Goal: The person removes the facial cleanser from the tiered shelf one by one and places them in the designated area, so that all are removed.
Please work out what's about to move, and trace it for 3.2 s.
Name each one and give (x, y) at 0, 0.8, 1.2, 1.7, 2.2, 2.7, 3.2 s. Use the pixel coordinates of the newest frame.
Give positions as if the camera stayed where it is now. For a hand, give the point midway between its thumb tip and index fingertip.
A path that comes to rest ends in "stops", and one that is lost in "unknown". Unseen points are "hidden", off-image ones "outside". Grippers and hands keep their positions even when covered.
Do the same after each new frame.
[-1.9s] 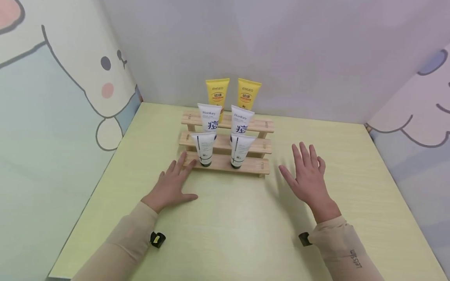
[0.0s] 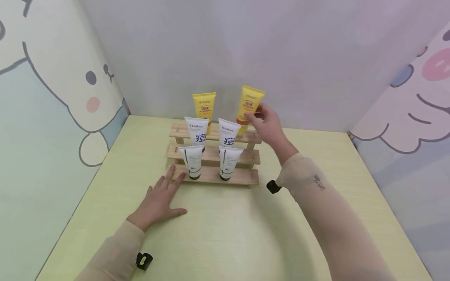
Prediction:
yellow cleanser tube: (248, 108) (279, 148) (274, 155) stops
right hand: (248, 109) (281, 148) (278, 154) (277, 153) (292, 130) (271, 101) (234, 99)

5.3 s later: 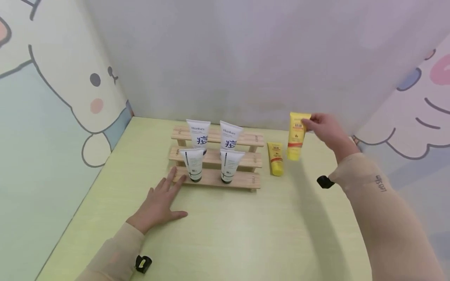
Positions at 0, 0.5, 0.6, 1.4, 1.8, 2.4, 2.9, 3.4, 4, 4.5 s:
yellow cleanser tube: (297, 135) (294, 159) stops
white and blue cleanser tube: (229, 138) (229, 138) (229, 138) (229, 138) (229, 138) (229, 138) (230, 138) (283, 132) (318, 158) (313, 161)
right hand: (304, 119) (300, 147) (301, 147) (307, 119) (291, 98) (239, 132) (232, 138) (288, 118) (327, 146) (324, 152)

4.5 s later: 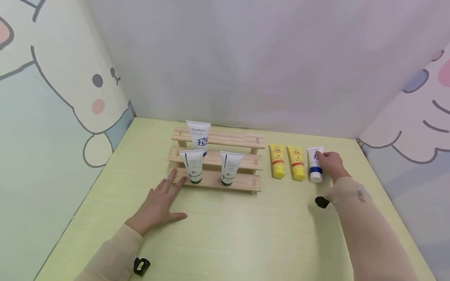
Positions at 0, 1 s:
right hand: (327, 155) (270, 113)

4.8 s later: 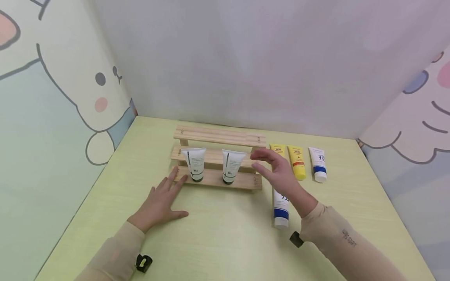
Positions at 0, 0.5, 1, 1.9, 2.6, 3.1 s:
white cleanser tube with green cap: (231, 166) (231, 166) (243, 164) (311, 190) (303, 208) (309, 209)
right hand: (254, 159) (232, 163) (246, 158) (317, 174) (307, 196) (314, 185)

